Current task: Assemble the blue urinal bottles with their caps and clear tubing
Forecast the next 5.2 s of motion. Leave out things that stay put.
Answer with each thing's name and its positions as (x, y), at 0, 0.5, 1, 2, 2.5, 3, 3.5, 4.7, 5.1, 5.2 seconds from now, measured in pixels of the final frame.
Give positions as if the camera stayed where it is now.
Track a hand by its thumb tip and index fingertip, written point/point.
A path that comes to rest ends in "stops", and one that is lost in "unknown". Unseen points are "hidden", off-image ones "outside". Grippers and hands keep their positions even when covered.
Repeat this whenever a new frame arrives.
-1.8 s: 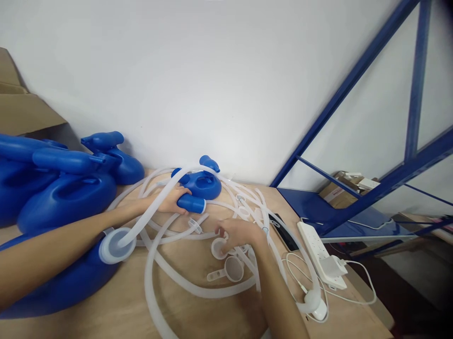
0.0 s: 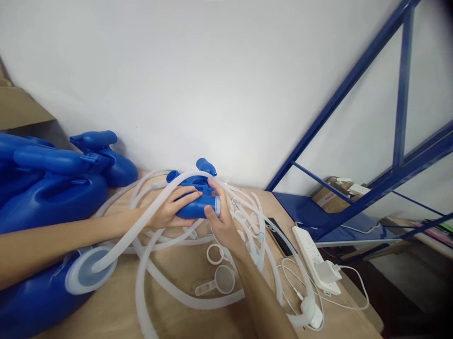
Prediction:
blue funnel cup: (196, 206) (194, 211) (191, 196) (193, 193) (195, 193) (194, 193) (190, 191) (192, 191) (196, 198) (199, 213)
translucent cap with strap: (217, 205) (215, 206) (210, 185) (209, 180) (210, 182) (209, 183) (204, 175) (207, 175) (209, 181) (204, 192)
left hand: (192, 217)/(202, 195) (202, 209)/(205, 211) (194, 188)/(199, 198) unknown
right hand: (206, 204)/(208, 182) (208, 219)/(202, 188) (210, 213)/(210, 202) (212, 196)/(207, 192) (214, 205)/(201, 193) (209, 204)/(199, 194) (208, 197)/(208, 192) (211, 200)/(206, 192) (213, 195)/(210, 190) (212, 196)/(208, 193)

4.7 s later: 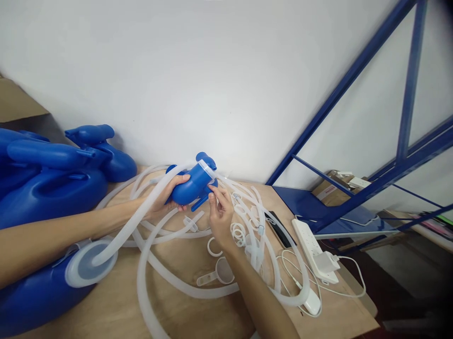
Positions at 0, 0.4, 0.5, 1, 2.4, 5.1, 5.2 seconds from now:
blue funnel cup: (192, 186) (196, 192) (200, 207) (187, 225) (201, 191) (201, 196) (200, 192)
translucent cap with strap: (207, 169) (209, 175) (204, 186) (195, 197) hidden (176, 196) (175, 192)
left hand: (192, 176)/(196, 187) (200, 189)/(202, 186) (201, 203)/(203, 185) (199, 203)/(198, 194) (199, 182)/(185, 178) (193, 206)/(193, 178) (193, 203)/(194, 176)
right hand: (212, 194)/(206, 186) (214, 189)/(210, 184) (212, 190)/(208, 188) (203, 210)/(196, 198) (235, 193)/(239, 210) (223, 206)/(220, 191) (224, 205)/(221, 193)

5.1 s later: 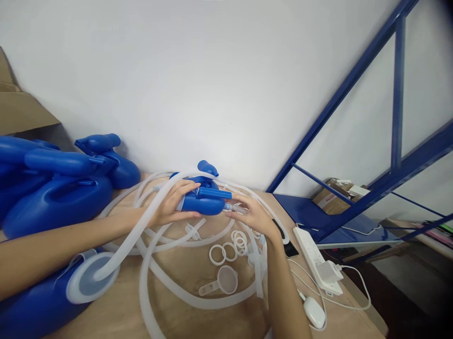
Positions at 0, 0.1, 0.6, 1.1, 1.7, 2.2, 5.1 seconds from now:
blue urinal bottle: (35, 306) (35, 306) (35, 306) (35, 306) (35, 306) (35, 306) (277, 159)
blue funnel cup: (204, 202) (203, 199) (200, 195) (201, 197) (204, 203) (212, 190) (291, 127)
clear corrugated tube: (182, 175) (181, 173) (178, 173) (178, 174) (183, 174) (176, 169) (384, 196)
translucent cap with strap: (180, 202) (179, 199) (175, 195) (177, 198) (179, 203) (194, 184) (267, 129)
left hand: (196, 213)/(197, 185) (197, 209)/(197, 183) (195, 204)/(191, 178) (197, 210)/(195, 182) (195, 215)/(198, 190) (182, 193)/(190, 178) (97, 257)/(101, 230)
right hand: (225, 213)/(222, 198) (226, 212)/(223, 199) (223, 206)/(217, 191) (218, 208)/(215, 196) (219, 215)/(215, 195) (228, 202)/(225, 192) (291, 167)/(303, 161)

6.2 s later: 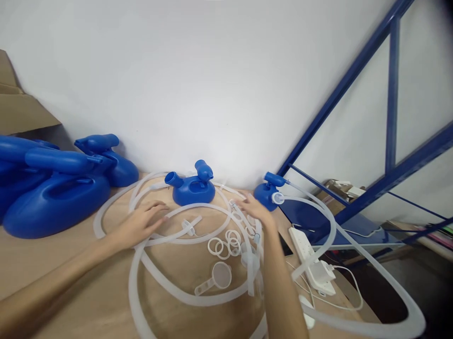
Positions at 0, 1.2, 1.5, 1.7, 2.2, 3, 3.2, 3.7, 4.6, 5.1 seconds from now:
blue urinal bottle with funnel: (193, 191) (193, 191) (193, 191) (193, 191) (193, 191) (193, 191) (193, 191) (198, 186) (209, 192) (213, 206)
white plastic ring: (215, 246) (215, 246) (214, 242) (211, 231) (191, 216) (173, 180) (168, 175) (151, 157) (138, 157) (145, 183)
clear corrugated tube with connector cap: (152, 230) (123, 238) (140, 229) (137, 227) (121, 247) (139, 224) stops
left hand: (166, 217)/(169, 211) (184, 211)/(188, 182) (190, 227)/(197, 210) (200, 245)/(214, 227) (188, 221)/(191, 225) (178, 181)/(180, 174) (182, 185)/(183, 176) (164, 161)/(164, 150) (157, 161)/(159, 138) (169, 184)/(178, 166)

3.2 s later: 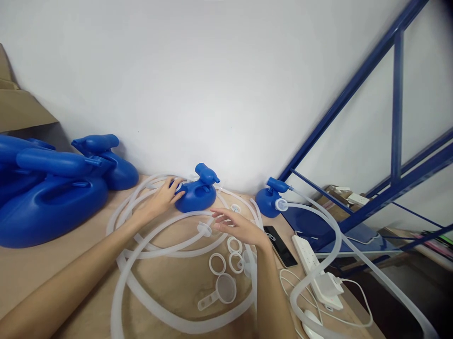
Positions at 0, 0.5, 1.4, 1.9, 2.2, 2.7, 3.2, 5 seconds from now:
blue urinal bottle with funnel: (195, 197) (202, 193) (216, 200) (219, 215) (233, 243) (208, 203) (175, 215) (189, 208)
white plastic ring: (172, 181) (157, 163) (146, 165) (154, 195) (156, 185) (158, 174) (146, 178) (163, 192)
clear corrugated tube with connector cap: (147, 239) (147, 239) (147, 239) (147, 239) (147, 239) (147, 239) (147, 239) (113, 234)
left hand: (184, 191)/(185, 181) (170, 167)/(169, 155) (165, 169)/(166, 143) (178, 195)/(186, 174) (198, 269)/(221, 236) (178, 177)/(175, 172) (162, 182)/(156, 182) (156, 193)/(143, 203)
right hand: (214, 226)/(209, 210) (223, 216)/(234, 183) (237, 231)/(260, 180) (259, 228)/(250, 186) (261, 206)/(237, 195) (226, 228)/(244, 180) (205, 249)/(203, 216) (205, 202)/(210, 193)

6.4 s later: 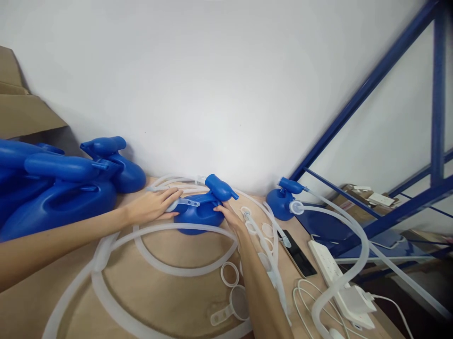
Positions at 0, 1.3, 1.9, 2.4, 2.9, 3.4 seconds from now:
clear corrugated tube with connector cap: (127, 237) (135, 245) (144, 239) stops
left hand: (179, 211)/(186, 192) (186, 201)/(191, 198) (189, 196)/(189, 197) (187, 197)/(186, 199) stops

